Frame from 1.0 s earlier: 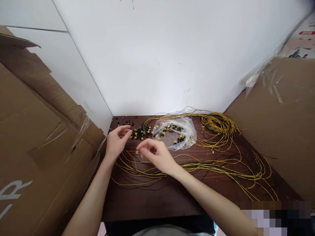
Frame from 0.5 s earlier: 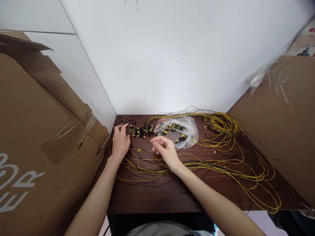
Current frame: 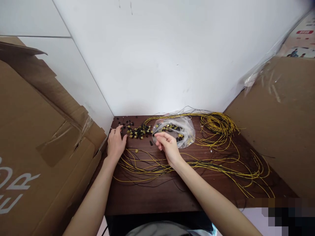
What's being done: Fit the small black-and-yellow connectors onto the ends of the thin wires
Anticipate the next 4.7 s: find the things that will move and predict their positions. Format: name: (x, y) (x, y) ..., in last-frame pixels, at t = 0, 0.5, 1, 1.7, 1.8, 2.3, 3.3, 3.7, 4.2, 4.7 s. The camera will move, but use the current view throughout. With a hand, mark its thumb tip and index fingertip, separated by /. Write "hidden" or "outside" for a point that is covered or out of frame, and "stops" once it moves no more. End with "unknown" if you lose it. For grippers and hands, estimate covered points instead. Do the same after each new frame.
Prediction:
thin black wire: (175, 180) (175, 180) (174, 179) (172, 179) (172, 179) (171, 178) (169, 181) stops
left hand: (125, 135)/(124, 126) (124, 132)/(121, 123) (134, 131)/(136, 128) (148, 140)/(150, 139) (149, 140)/(150, 139) (146, 137)/(147, 135) (147, 138)/(148, 135) (145, 135)/(144, 134) stops
right hand: (157, 136)/(155, 135) (156, 138)/(154, 137) (154, 136)/(149, 136) (179, 122)/(176, 120) (180, 121)/(177, 120) (153, 140)/(161, 128) (149, 148)/(148, 148) (148, 150)/(147, 149) (150, 148)/(149, 147) (150, 147)/(149, 147)

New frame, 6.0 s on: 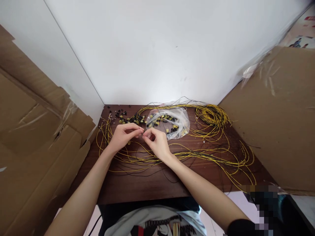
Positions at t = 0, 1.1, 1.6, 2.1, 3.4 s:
thin black wire: (162, 172) (161, 170) (160, 169) (161, 170) (162, 159)
left hand: (142, 131)/(143, 131) (140, 129)/(141, 132) (134, 124)/(137, 130) (141, 130)/(145, 128) (129, 123)/(134, 119)
right hand: (145, 137)/(143, 137) (144, 138)/(142, 138) (142, 141)/(140, 142) (144, 139)/(139, 141) (142, 143)/(133, 140)

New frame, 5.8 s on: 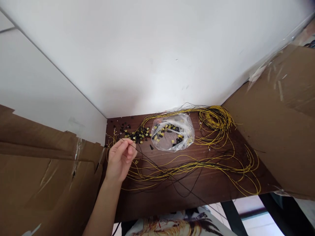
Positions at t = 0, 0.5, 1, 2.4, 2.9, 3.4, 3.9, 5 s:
left hand: (128, 142)/(132, 143) (123, 138)/(124, 137) (160, 139)/(162, 139) (161, 143)/(163, 143) (159, 142)/(161, 139) stops

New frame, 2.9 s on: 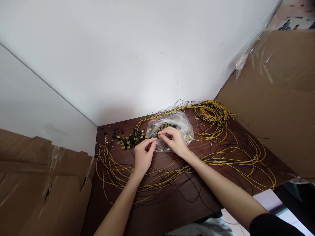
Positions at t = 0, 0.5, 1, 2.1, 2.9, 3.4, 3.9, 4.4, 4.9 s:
right hand: (162, 135)/(158, 135) (157, 140)/(154, 138) (161, 141)/(156, 143) (157, 140)/(156, 138) (160, 137)/(158, 136) (159, 140)/(157, 139) (161, 140)/(159, 141) stops

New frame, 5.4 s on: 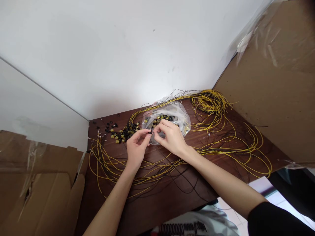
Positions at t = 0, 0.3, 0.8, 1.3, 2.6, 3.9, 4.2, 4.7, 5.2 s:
right hand: (157, 132)/(155, 133) (157, 133)/(156, 134) (156, 132)/(152, 131) (154, 133)/(151, 130) (156, 132)/(154, 134) (156, 128)/(154, 128) (155, 131)/(153, 131) (157, 126)/(155, 127) (161, 121)/(160, 124)

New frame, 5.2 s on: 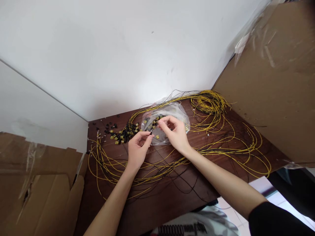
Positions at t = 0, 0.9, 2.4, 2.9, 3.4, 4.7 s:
right hand: (160, 122)/(159, 124) (158, 125)/(156, 127) (157, 126)/(156, 128) (154, 128)/(154, 129) (156, 125)/(157, 126) (156, 127)/(156, 129)

